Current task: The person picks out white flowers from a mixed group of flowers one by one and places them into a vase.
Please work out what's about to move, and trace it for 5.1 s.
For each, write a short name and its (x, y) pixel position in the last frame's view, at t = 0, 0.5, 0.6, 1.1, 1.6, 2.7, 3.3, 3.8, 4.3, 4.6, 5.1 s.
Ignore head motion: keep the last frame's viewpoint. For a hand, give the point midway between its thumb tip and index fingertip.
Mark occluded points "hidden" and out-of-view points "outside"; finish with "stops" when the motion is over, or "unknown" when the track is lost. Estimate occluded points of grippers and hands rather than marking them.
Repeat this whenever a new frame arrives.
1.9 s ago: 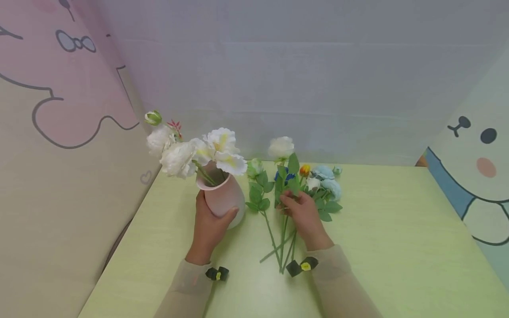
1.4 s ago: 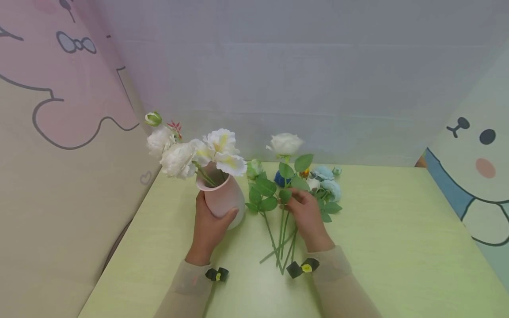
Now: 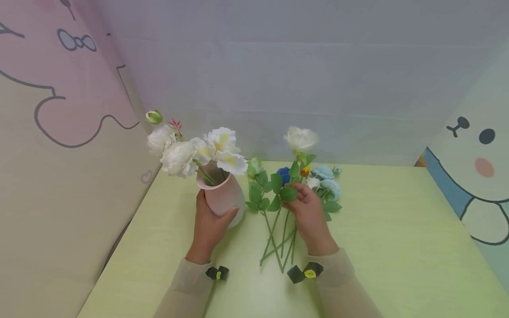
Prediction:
large open white rose with green stem: (292, 177) (297, 171) (298, 168) (296, 151) (296, 137) (316, 110) (295, 122) (276, 130) (271, 112) (274, 103) (259, 122)
right hand: (285, 191) (289, 184) (289, 181) (282, 165) (281, 149) (291, 124) (270, 139) (256, 147) (254, 134) (255, 127) (245, 140)

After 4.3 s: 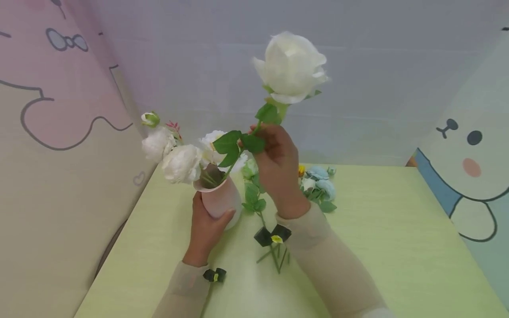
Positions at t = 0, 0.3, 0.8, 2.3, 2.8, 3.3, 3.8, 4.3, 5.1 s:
large open white rose with green stem: (268, 115) (271, 106) (256, 124) (237, 142) (234, 147) (225, 150) (220, 153) (216, 153) (214, 154)
right hand: (251, 137) (252, 130) (243, 142) (230, 157) (238, 156) (232, 161) (229, 165) (237, 170) (293, 188)

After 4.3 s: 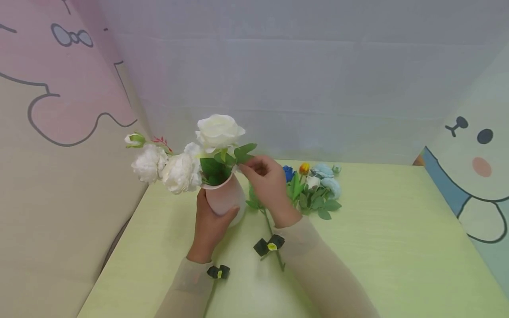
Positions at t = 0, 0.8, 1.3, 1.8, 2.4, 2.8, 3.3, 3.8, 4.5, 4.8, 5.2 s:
small white rose with dark leaves: (309, 196) (309, 196) (309, 196) (309, 196) (309, 196) (312, 198) (310, 197) (306, 193) (307, 183) (308, 180) (314, 171)
right hand: (241, 167) (297, 186) (307, 194) (310, 198) (302, 217) (302, 220) (303, 217) (297, 211) (293, 204) (292, 201) (289, 192)

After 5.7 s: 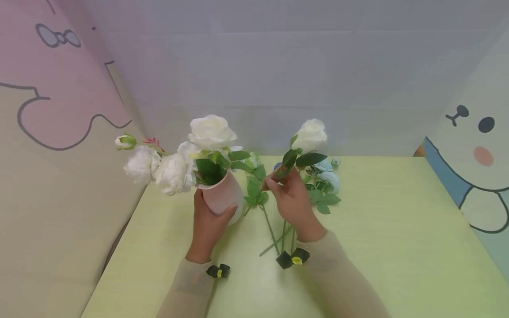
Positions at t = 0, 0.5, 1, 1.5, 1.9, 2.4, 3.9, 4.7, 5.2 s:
small white rose with dark leaves: (289, 163) (293, 146) (300, 130) (292, 129) (272, 137) (242, 149) (217, 143) (201, 159) (201, 165)
right hand: (268, 178) (261, 163) (264, 146) (256, 145) (240, 155) (225, 164) (211, 155) (207, 168) (214, 173)

